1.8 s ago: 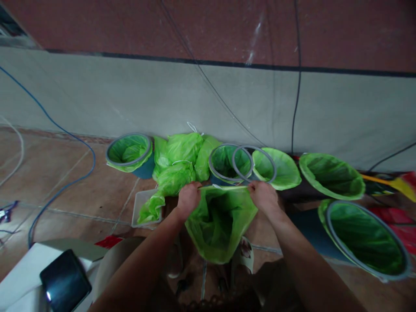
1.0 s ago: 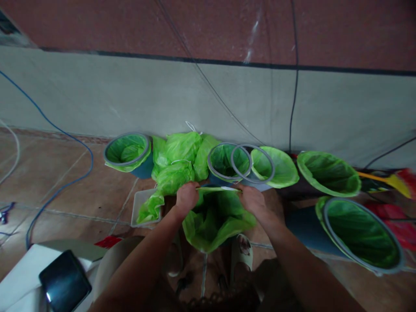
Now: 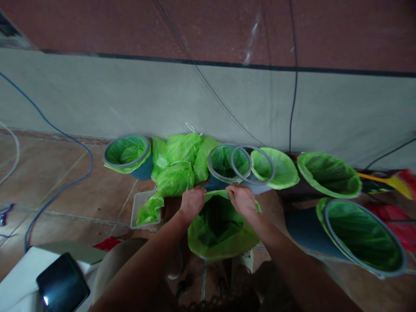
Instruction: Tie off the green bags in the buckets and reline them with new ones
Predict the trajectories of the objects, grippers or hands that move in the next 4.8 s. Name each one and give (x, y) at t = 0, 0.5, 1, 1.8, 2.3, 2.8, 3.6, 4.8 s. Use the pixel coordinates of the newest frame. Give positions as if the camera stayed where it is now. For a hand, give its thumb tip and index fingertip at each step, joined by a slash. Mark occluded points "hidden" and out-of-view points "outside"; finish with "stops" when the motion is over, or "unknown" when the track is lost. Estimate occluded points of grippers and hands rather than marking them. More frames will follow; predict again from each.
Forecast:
green plastic bag: (222, 225) (219, 224) (219, 224) (214, 225) (209, 217) (210, 214) (206, 213) (213, 219)
left hand: (204, 195)/(203, 198) (209, 195)/(206, 197) (203, 191)/(200, 195) (207, 195)/(208, 197) (188, 190)/(190, 192) (186, 194)/(189, 189) (200, 184)/(200, 187) (183, 196)/(184, 191)
right hand: (229, 191)/(226, 193) (224, 195)/(222, 188) (234, 196)/(230, 195) (227, 200)/(223, 193) (242, 192)/(238, 193) unknown

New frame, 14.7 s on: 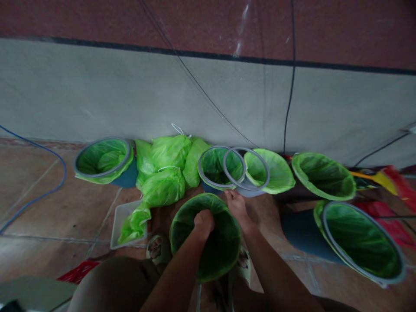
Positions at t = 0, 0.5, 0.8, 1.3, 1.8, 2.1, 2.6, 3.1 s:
green plastic bag: (207, 238) (206, 238) (204, 236) (200, 232) (198, 234) (199, 234) (201, 233) (198, 230)
right hand: (227, 191)/(223, 194) (217, 200)/(214, 201) (219, 205)/(217, 205) (229, 201)/(228, 199) (218, 204)/(216, 203) (221, 200)/(217, 196) (216, 200)/(215, 200) (229, 208)/(230, 205)

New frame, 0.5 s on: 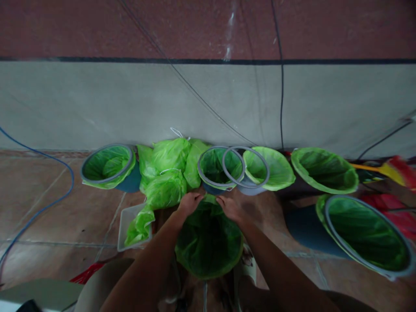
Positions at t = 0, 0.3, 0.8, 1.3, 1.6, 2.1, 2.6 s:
green plastic bag: (209, 237) (206, 235) (202, 232) (201, 233) (201, 234) (204, 232) (200, 229)
left hand: (203, 196)/(202, 200) (198, 202)/(198, 197) (192, 194)/(192, 198) (188, 202)/(191, 204) (196, 200)/(195, 199) (196, 199)/(197, 195) (193, 188)/(193, 193)
right hand: (217, 200)/(215, 201) (220, 205)/(218, 205) (229, 200)/(228, 198) (219, 203)/(217, 202) (221, 199)/(217, 196) (217, 199)/(216, 200) (229, 206)/(231, 204)

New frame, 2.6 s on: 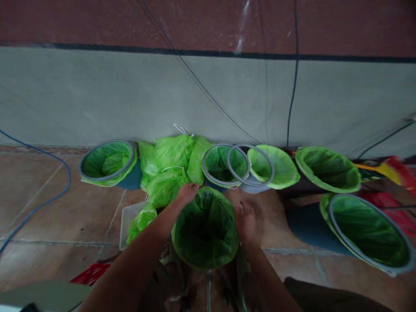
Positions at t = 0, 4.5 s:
left hand: (198, 186)/(197, 191) (190, 188)/(187, 196)
right hand: (235, 205)/(236, 203) (214, 187)/(213, 190)

